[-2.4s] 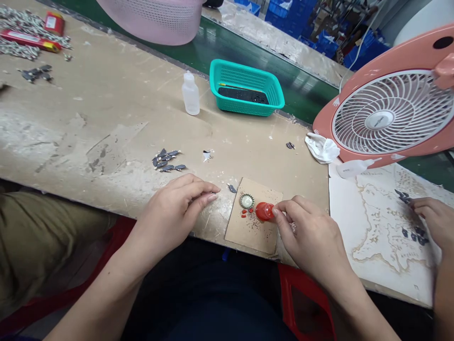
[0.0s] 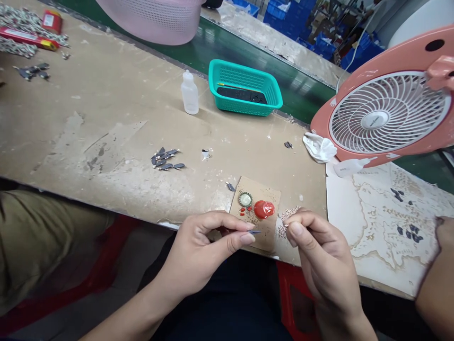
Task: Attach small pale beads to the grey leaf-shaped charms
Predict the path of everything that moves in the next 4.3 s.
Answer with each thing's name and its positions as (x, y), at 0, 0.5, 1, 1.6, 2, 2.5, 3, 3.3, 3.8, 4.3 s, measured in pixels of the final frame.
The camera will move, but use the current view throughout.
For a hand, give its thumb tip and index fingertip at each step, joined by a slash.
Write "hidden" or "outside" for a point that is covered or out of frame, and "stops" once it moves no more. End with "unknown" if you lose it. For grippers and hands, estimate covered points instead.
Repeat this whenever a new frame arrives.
grey leaf-shaped charm: (253, 232) (274, 247) (274, 247) (273, 248) (270, 249) (270, 257) (268, 261) (266, 262) hidden hidden
small pale bead: (286, 226) (280, 247) (276, 246) (275, 247) hidden hidden hidden hidden hidden hidden
left hand: (253, 236)/(255, 232) (270, 247)/(276, 242) (275, 250)/(282, 245) (274, 251)/(280, 250) (260, 252)/(268, 244) (266, 257)/(270, 260) (266, 261)/(272, 273) (253, 256)/(267, 272) (208, 185)/(207, 185) (204, 176)/(203, 166)
right hand: (292, 224)/(286, 231) (284, 247)/(280, 251) (281, 252)/(281, 250) (281, 251)/(277, 251) (278, 252)/(274, 258) (279, 261)/(277, 259) (278, 264)/(274, 266) (276, 264)/(269, 268) (307, 235)/(307, 229) (306, 230)/(302, 231)

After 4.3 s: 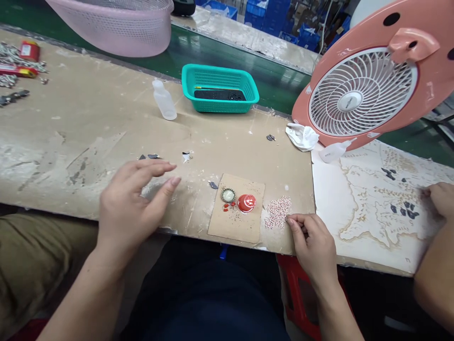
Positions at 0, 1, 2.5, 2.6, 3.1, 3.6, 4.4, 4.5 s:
grey leaf-shaped charm: (214, 186) (214, 186) (214, 186) (214, 186) (213, 186) (204, 185) (191, 191) (194, 197)
small pale bead: hidden hidden (245, 253) (246, 249) (267, 218) (253, 201) (247, 204) (250, 207)
left hand: (176, 178)/(175, 168) (249, 235)/(256, 235) (250, 253)/(242, 266) (244, 242)/(238, 254) (209, 183)/(207, 184) (202, 186)/(200, 189) (188, 190)/(191, 184) (191, 195)/(193, 191)
right hand: (292, 220)/(289, 221) (295, 225)/(290, 227) (254, 257)/(247, 261) (257, 250)/(252, 256) (273, 217)/(269, 222) (257, 202)/(256, 206) (252, 204)/(252, 210) (253, 205)/(253, 213)

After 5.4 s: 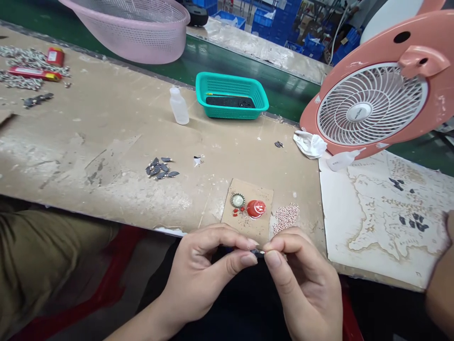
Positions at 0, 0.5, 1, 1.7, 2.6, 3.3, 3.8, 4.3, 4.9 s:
grey leaf-shaped charm: (257, 253) (258, 255) (257, 251) (251, 255) (246, 276) hidden hidden hidden hidden
left hand: (256, 256)/(257, 254) (257, 255)/(262, 257) (257, 251)/(260, 253) (246, 254)/(241, 252) (248, 264)/(239, 261) (121, 170)/(113, 155) (125, 172)/(123, 164) (126, 165)/(124, 162) (128, 166)/(127, 165)
right hand: (269, 252)/(266, 259) (269, 252)/(264, 259) (265, 250)/(262, 260) (262, 251)/(259, 266) (257, 265)/(251, 269) unknown

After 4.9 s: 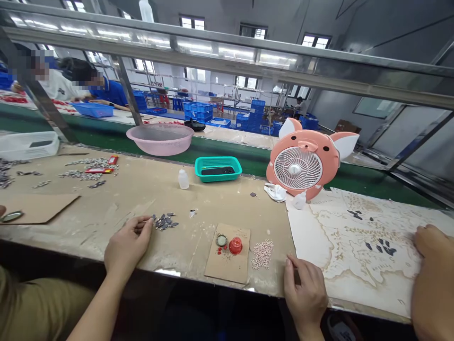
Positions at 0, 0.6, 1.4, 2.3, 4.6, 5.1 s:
pile of beaded grey leaf charms: (165, 222) (165, 222) (165, 222) (167, 228) (145, 212) (145, 212)
left hand: (152, 221)/(151, 222) (153, 222)/(151, 223) (157, 222)/(153, 218) (183, 220)/(184, 212) (275, 303)/(273, 287) unknown
right hand: (288, 263)/(288, 257) (289, 262)/(289, 258) (286, 263)/(287, 260) (261, 201)/(261, 203) (348, 241)/(345, 241) (333, 296)/(331, 289)

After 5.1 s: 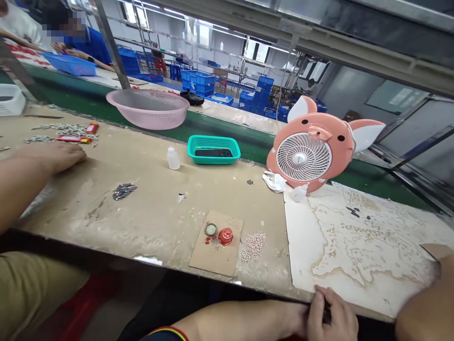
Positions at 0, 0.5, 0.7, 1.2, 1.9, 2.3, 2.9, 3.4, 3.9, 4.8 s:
small handful of grey leaf charms: hidden hidden hidden (188, 222) (184, 220) (179, 219) (176, 226) stops
right hand: (318, 295)/(317, 288) (282, 293)/(281, 283) (258, 264)/(258, 251) (262, 259)/(261, 253) (271, 259)/(268, 253) (269, 256)/(267, 254) (272, 261)/(272, 254) (270, 257)/(269, 259) (269, 254)/(269, 257) (250, 279)/(246, 279)

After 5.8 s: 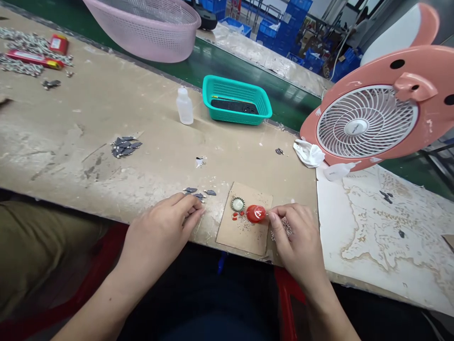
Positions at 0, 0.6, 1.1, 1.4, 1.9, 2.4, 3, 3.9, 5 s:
grey leaf-shaped charm: hidden (182, 203) (184, 201) (227, 234) (267, 274) (269, 274) (269, 270) (262, 266) (265, 274)
small pale bead: (267, 212) (262, 211) (277, 220) (282, 232) (274, 273) (273, 273) (272, 269) hidden hidden
left hand: (198, 212)/(195, 215) (189, 209)/(180, 209) (182, 209)/(176, 216) (224, 235)/(230, 232) (268, 277)/(262, 268) (269, 281)/(268, 273) (271, 279)/(271, 273) (264, 269)/(257, 260) (264, 272)/(262, 287)
right hand: (272, 215)/(270, 219) (266, 214)/(265, 217) (281, 217)/(277, 225) (287, 230)/(282, 234) (282, 272)/(280, 282) (281, 273)/(279, 281) (281, 272)/(277, 278) (275, 271)/(270, 275) (275, 276)/(268, 283)

